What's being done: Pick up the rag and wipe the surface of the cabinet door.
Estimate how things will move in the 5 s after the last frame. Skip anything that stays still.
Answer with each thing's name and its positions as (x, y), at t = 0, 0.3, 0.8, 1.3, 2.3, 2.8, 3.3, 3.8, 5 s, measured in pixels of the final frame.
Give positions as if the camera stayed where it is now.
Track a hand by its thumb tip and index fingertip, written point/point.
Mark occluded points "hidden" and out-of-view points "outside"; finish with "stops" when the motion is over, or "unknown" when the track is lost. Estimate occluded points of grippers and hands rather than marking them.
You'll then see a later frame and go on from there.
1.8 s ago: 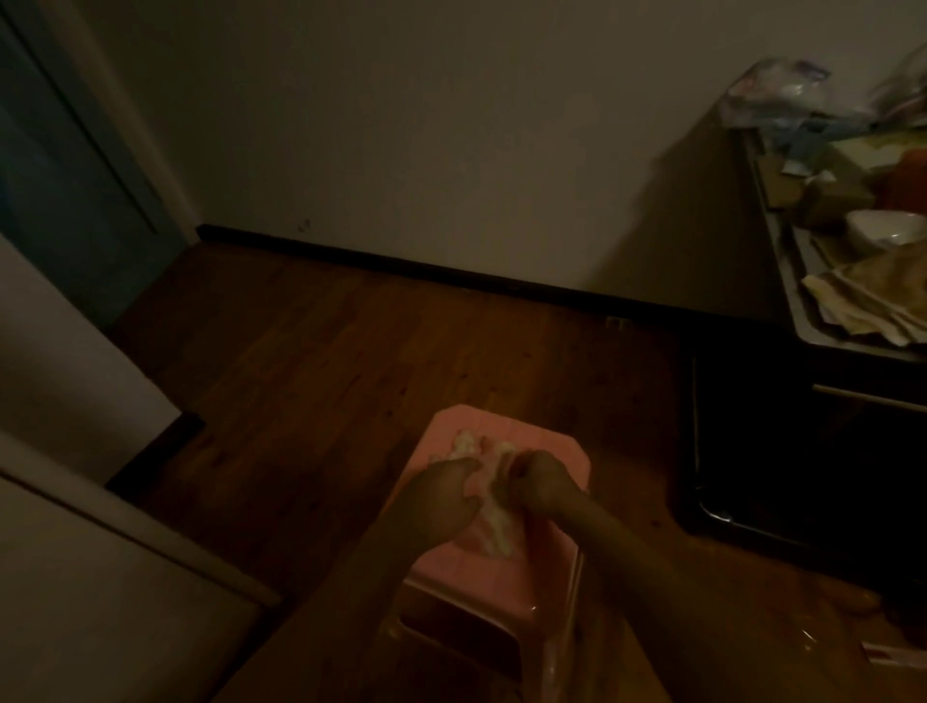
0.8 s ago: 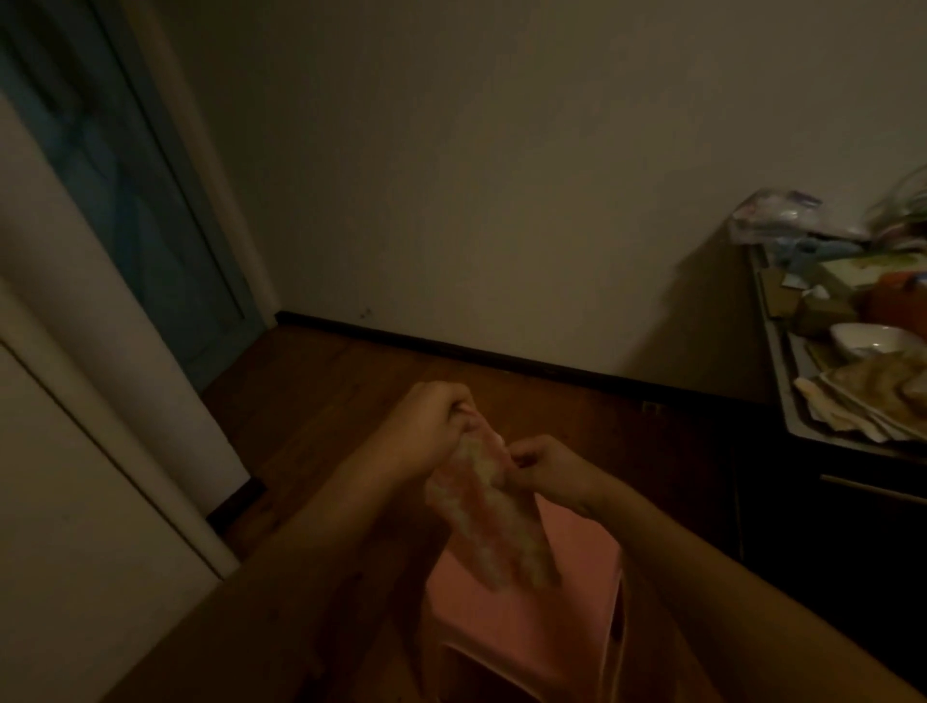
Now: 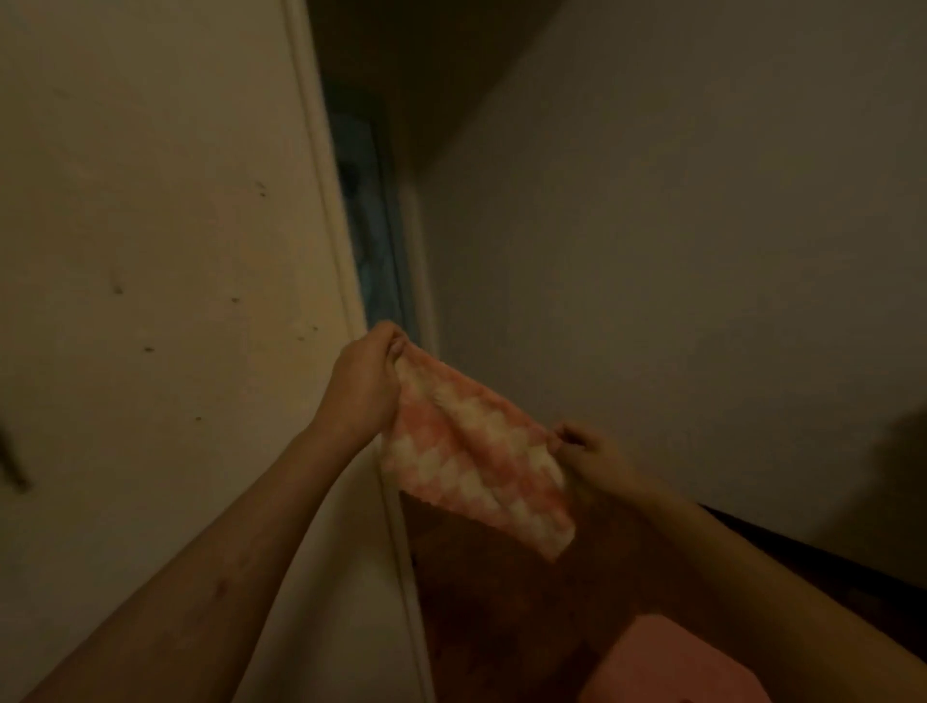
pink and white checkered rag: (475, 446) (328, 417) outside outside outside outside outside outside outside
left hand: (397, 340)/(405, 351) (164, 328)/(188, 328) outside outside outside outside outside outside outside
right hand: (552, 442)/(551, 450) (409, 377)/(400, 381) (86, 294)/(38, 307) outside outside outside outside outside outside

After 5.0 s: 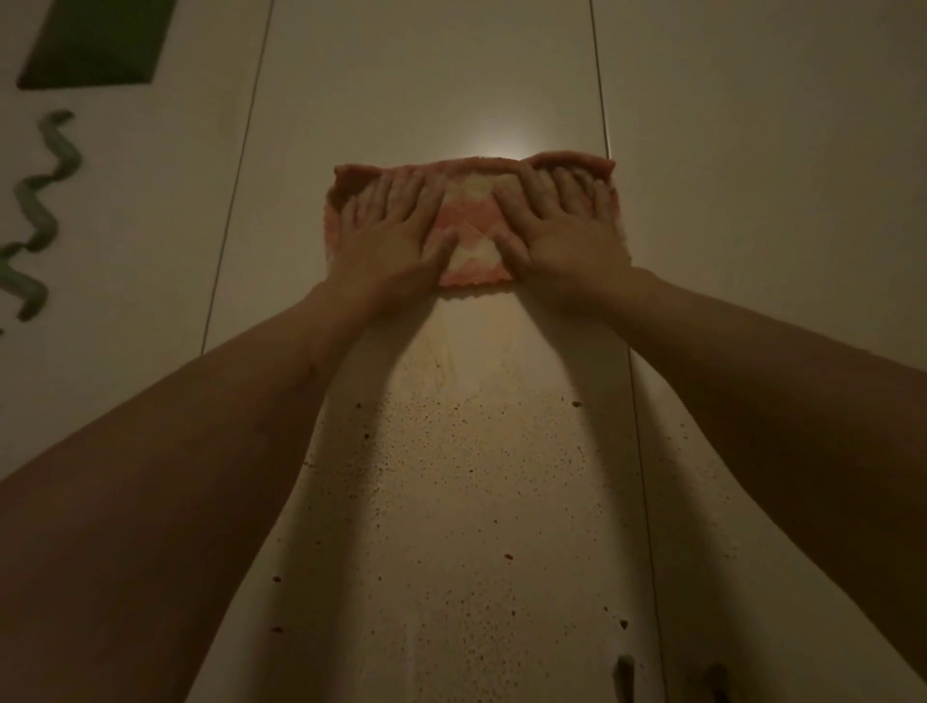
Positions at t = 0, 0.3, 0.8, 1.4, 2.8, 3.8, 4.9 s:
pink and white checkered rag: (475, 226) (471, 251) (456, 329) (445, 436) (361, 425) (371, 552) (387, 557)
left hand: (454, 230)/(436, 176) (445, 255)/(429, 199) (429, 340)/(412, 275) (413, 450)/(396, 376) (322, 441)/(307, 374) (331, 574)/(315, 488) (348, 574)/(328, 493)
right hand: (497, 228)/(502, 175) (493, 255)/(500, 201) (481, 341)/(492, 275) (475, 452)/(486, 382) (386, 439)/(394, 372) (400, 568)/(413, 488) (416, 572)/(429, 491)

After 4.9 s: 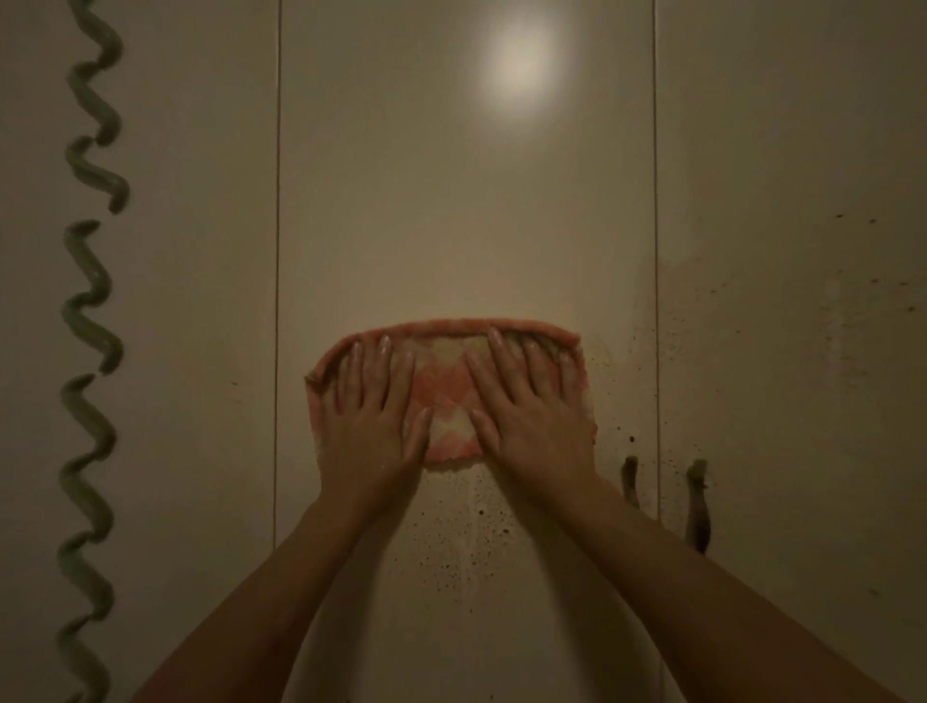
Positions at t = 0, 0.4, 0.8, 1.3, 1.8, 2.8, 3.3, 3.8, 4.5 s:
pink and white checkered rag: (450, 396) (475, 378) (554, 322) (684, 291) (786, 324) (774, 121) (782, 183) (818, 331) (882, 293)
left hand: (422, 408)/(400, 350) (446, 392)/(426, 334) (527, 335)/(507, 279) (661, 302)/(641, 240) (766, 328)/(744, 266) (753, 120)/(743, 53) (762, 183)/(750, 119) (797, 333)/(775, 268) (864, 295)/(843, 229)
right hand: (474, 406)/(481, 348) (499, 385)/(502, 329) (584, 328)/(584, 272) (718, 299)/(720, 243) (828, 330)/(825, 276) (820, 116)/(823, 63) (828, 189)/(825, 135) (859, 340)/(853, 287) outside

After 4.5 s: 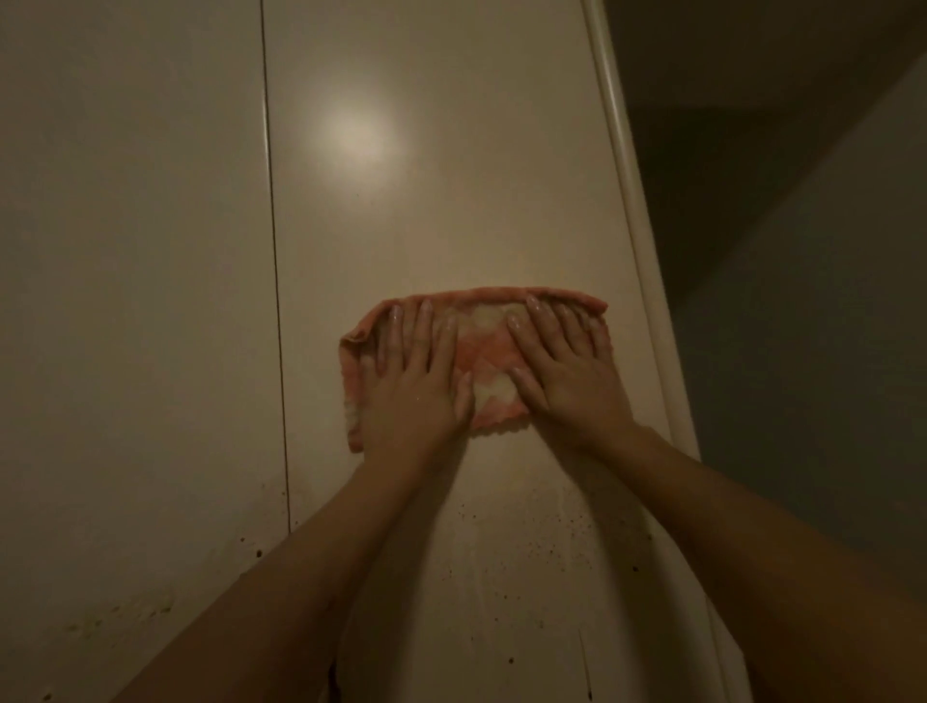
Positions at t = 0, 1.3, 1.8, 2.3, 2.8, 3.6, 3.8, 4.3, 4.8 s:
pink and white checkered rag: (482, 364) (538, 344) (575, 469) (583, 405) (581, 362) (615, 610) (621, 647) (607, 529) (575, 445)
left hand: (464, 368)/(441, 311) (521, 347)/(499, 295) (558, 479)/(532, 420) (584, 411)/(553, 353) (585, 367)/(559, 315) (596, 634)/(577, 562) (602, 674)/(579, 599) (597, 549)/(574, 482) (568, 460)/(545, 402)
right hand: (513, 365)/(518, 309) (571, 348)/(572, 299) (609, 474)/(611, 420) (613, 396)/(616, 346) (610, 360)/(617, 311) (655, 613)/(656, 549) (659, 649)/(659, 583) (636, 520)/(638, 465) (605, 448)/(615, 395)

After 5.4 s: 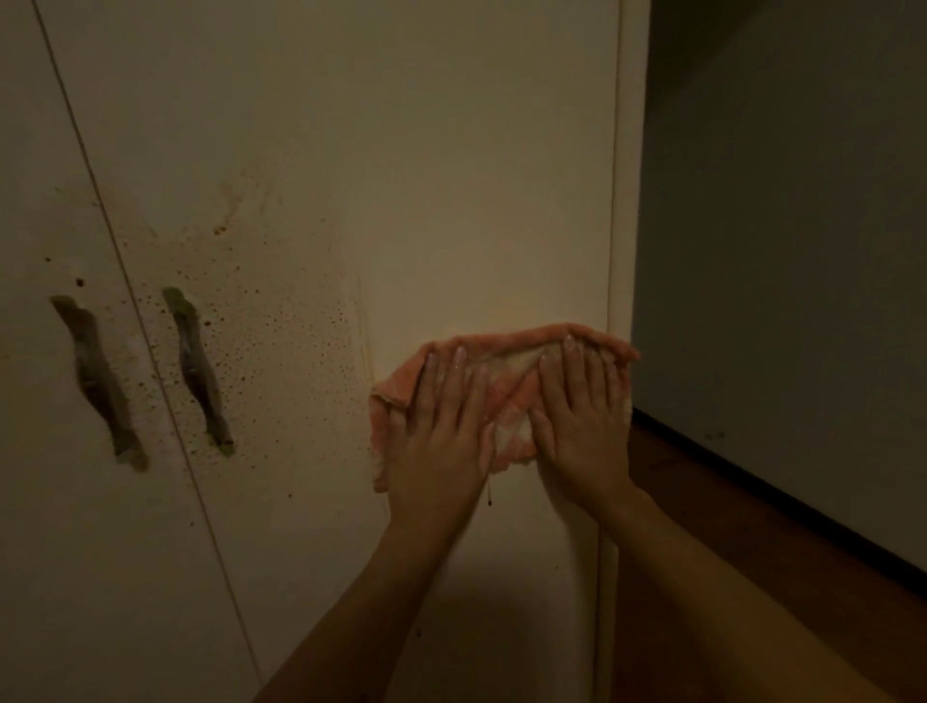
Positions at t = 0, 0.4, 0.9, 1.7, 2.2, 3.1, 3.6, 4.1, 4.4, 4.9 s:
pink and white checkered rag: (503, 403) (507, 484) (473, 525) (245, 593) (66, 647) outside outside outside outside outside
left hand: (490, 422)/(469, 363) (492, 502)/(474, 451) (455, 545)/(442, 497) (198, 628)/(185, 567) (5, 687)/outside outside outside outside outside outside
right hand: (534, 402)/(548, 346) (536, 484)/(546, 430) (504, 523)/(517, 469) (275, 596)/(295, 539) (104, 650)/(123, 584) outside outside outside outside outside

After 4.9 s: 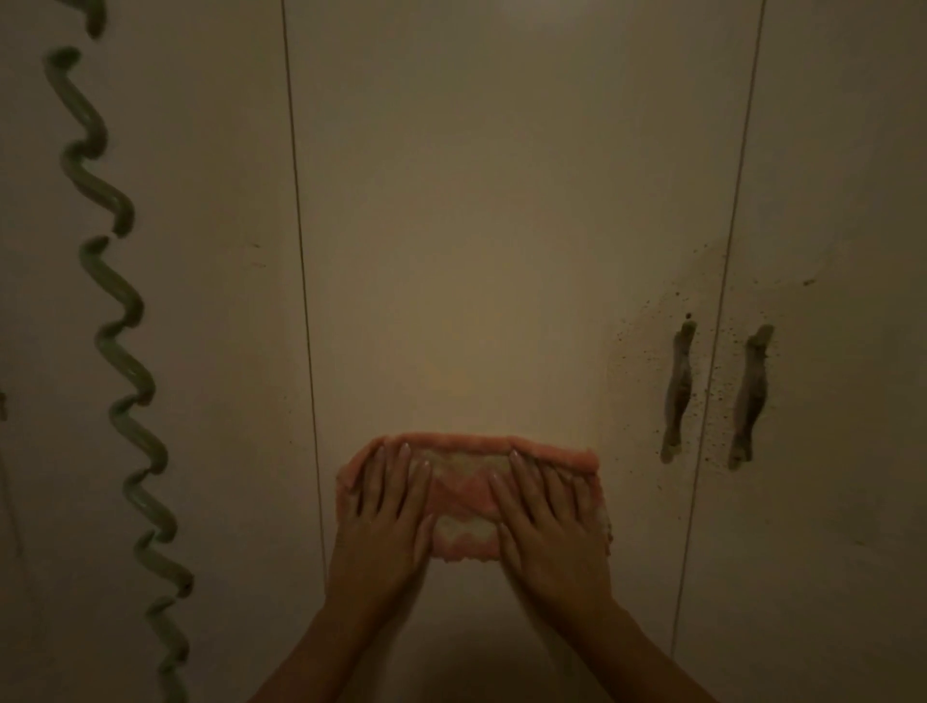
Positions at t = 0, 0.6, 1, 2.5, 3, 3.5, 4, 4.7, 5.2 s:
pink and white checkered rag: (471, 497) (496, 336) (506, 231) (666, 560) (837, 564) (893, 508) outside outside (871, 500)
left hand: (425, 514)/(415, 462) (453, 350)/(447, 297) (466, 254)/(456, 195) (629, 578)/(624, 518) (796, 579)/(791, 510) (861, 521)/(852, 452) outside/(922, 186) outside/(921, 234) (879, 502)/(835, 453)
right hand: (506, 523)/(500, 464) (531, 349)/(536, 287) (534, 240)/(548, 177) (694, 578)/(690, 521) (886, 572)/(885, 518) (921, 515)/outside outside outside (878, 513)/(885, 449)

